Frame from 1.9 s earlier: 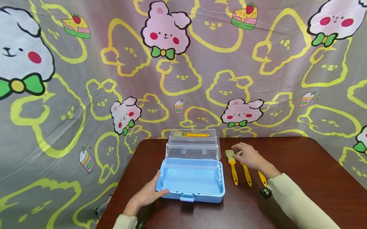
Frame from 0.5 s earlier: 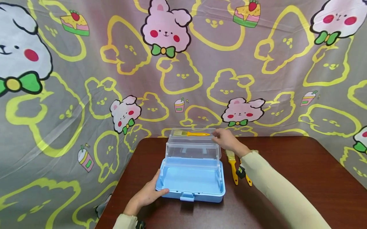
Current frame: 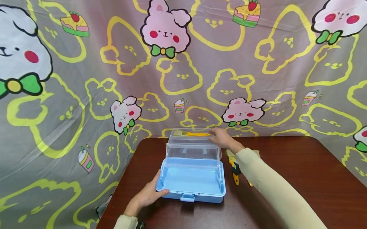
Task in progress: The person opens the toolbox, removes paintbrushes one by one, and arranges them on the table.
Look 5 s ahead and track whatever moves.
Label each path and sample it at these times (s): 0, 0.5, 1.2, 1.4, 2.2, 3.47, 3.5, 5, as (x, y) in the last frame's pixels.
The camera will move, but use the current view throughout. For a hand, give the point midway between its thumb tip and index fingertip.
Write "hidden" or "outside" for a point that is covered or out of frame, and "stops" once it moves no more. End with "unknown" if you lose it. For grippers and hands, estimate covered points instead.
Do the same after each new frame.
yellow-handled paintbrush: (191, 134) (191, 134) (191, 134) (191, 135) (189, 134) (187, 134) (187, 134) (202, 135)
right hand: (208, 136) (205, 135) (205, 137) (204, 138) (203, 135) (193, 137) (193, 137) (208, 141)

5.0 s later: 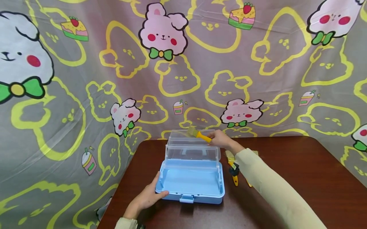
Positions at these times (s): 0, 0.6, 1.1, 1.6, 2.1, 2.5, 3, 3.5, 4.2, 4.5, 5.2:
yellow-handled paintbrush: (201, 135) (211, 134) (227, 135) (248, 140) (270, 148) (279, 154) (283, 160) (282, 162) (279, 166) (278, 166) (275, 166)
right hand: (207, 141) (219, 141) (239, 144) (260, 150) (282, 159) (292, 165) (297, 170) (294, 171) (286, 176) (283, 176) (279, 176)

